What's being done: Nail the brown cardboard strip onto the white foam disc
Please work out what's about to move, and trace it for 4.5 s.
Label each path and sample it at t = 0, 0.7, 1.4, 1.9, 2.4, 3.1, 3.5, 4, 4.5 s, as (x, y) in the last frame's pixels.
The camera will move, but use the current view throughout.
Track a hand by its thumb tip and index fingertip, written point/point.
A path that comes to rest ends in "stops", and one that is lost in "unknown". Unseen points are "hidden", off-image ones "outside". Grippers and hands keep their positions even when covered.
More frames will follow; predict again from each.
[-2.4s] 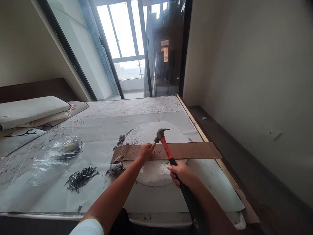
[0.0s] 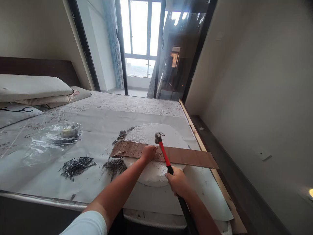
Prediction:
red and black claw hammer: (171, 172) (171, 175) (172, 172) (172, 178) (174, 179) (179, 177) (182, 174) (181, 170) (179, 170)
small metal nail: hidden hidden hidden hidden hidden hidden (147, 150) (159, 146) (158, 148)
left hand: (157, 148)/(155, 154) (157, 149)/(156, 155) (148, 143)/(151, 144) (108, 176)/(108, 177) (110, 180)/(110, 181) (114, 170)/(116, 167) (148, 149)/(146, 149) (161, 146)/(159, 149) (159, 146)/(159, 150)
right hand: (168, 175)/(169, 176) (167, 177)/(169, 177) (166, 175)/(167, 176) (166, 179)/(168, 179) (167, 180)/(171, 180) (172, 177)/(176, 178) (174, 174)/(177, 176) (173, 172)/(177, 173) (173, 173)/(176, 175)

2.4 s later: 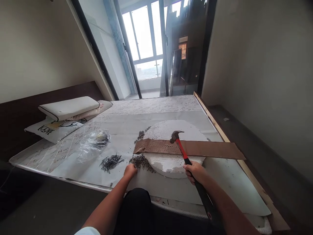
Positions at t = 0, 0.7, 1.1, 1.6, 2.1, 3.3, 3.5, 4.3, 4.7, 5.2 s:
red and black claw hammer: (190, 166) (194, 163) (197, 161) (195, 157) (193, 157) (189, 159) (187, 161) (191, 157) (188, 158) (186, 161)
small metal nail: hidden hidden (162, 142) (174, 138) (173, 140) (173, 142) (173, 142) (174, 142) (173, 141) hidden
left hand: (137, 170)/(136, 171) (138, 161)/(139, 159) (163, 141)/(162, 142) (175, 138)/(175, 141) (174, 139)/(174, 142) (173, 141)/(173, 145) (173, 141)/(173, 145) (173, 141)/(174, 145) (173, 143)/(174, 145) (165, 137)/(167, 136)
right hand: (182, 166)/(186, 167) (187, 164)/(191, 164) (189, 161)/(192, 162) (188, 159)/(192, 160) (187, 160)/(191, 162) (183, 164)/(185, 166) (185, 166)/(187, 168) (185, 161)/(187, 163) (185, 163)/(186, 164) (183, 165)/(184, 165)

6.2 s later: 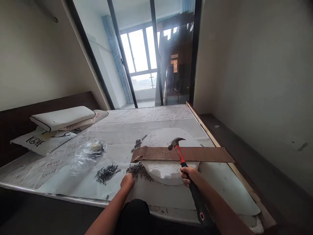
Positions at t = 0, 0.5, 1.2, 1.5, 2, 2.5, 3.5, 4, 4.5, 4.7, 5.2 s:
red and black claw hammer: (186, 170) (192, 164) (197, 160) (194, 160) (190, 162) (187, 163) (183, 167) (186, 167) (191, 171) (191, 171) (197, 164)
small metal nail: hidden (146, 156) (172, 145) (172, 145) (173, 148) (173, 148) hidden hidden hidden hidden hidden
left hand: (133, 180)/(133, 180) (147, 155)/(147, 157) (173, 143)/(171, 150) (173, 144)/(171, 150) (173, 146)/(172, 152) (173, 148)/(173, 153) (162, 146)/(165, 143) (163, 144)/(166, 143) (133, 180)/(133, 181) (134, 182)/(133, 183) (147, 161)/(147, 162)
right hand: (179, 168)/(184, 172) (185, 165)/(188, 166) (189, 160)/(193, 161) (188, 161)/(191, 163) (186, 165)/(188, 168) (181, 166)/(184, 169) (180, 169)/(182, 171) (180, 170)/(184, 172) (185, 171)/(189, 172) (186, 171)/(189, 171) (191, 164)/(191, 163)

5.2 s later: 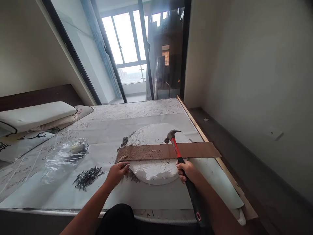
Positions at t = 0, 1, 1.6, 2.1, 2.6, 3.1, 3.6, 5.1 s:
red and black claw hammer: (183, 166) (181, 163) (178, 165) (177, 167) (180, 165) (173, 169) (175, 172) (156, 192)
small metal nail: (128, 165) (161, 144) (162, 145) (162, 146) (161, 146) hidden hidden hidden
left hand: (129, 165)/(130, 166) (162, 142)/(163, 148) (161, 145)/(163, 150) (162, 147)/(164, 149) (162, 148)/(165, 147) (151, 146)/(154, 140) (146, 141)/(150, 136) (146, 167)/(152, 161)
right hand: (177, 167)/(178, 165) (176, 166)/(177, 165) (173, 170)/(175, 172) (171, 171)/(173, 173) (172, 169)/(175, 172) (169, 175)/(171, 175) (170, 176)/(170, 177) (161, 152)/(161, 155)

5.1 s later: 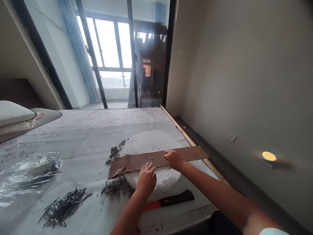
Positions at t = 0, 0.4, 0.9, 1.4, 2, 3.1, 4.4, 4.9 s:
left hand: (153, 175)/(157, 169) (155, 174)/(157, 167) (153, 175)/(155, 167) (147, 163)/(151, 159) (157, 172)/(159, 172) (161, 180)/(165, 177) (157, 178)/(161, 175) (155, 189)/(157, 181)
right hand: (166, 158)/(165, 161) (163, 158)/(161, 159) (159, 157)/(160, 156) (153, 157)/(153, 159) (158, 160)/(158, 162) (163, 154)/(163, 155) (157, 157)/(160, 156) (156, 157)/(157, 156)

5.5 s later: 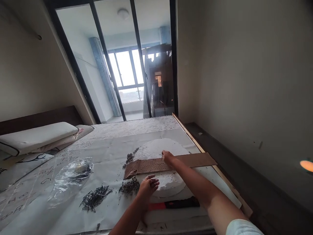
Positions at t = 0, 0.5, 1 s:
left hand: (154, 180)/(153, 174) (160, 174)/(159, 173) (164, 188)/(161, 189)
right hand: (160, 156)/(161, 155) (156, 175)/(157, 177) (160, 191)/(162, 191)

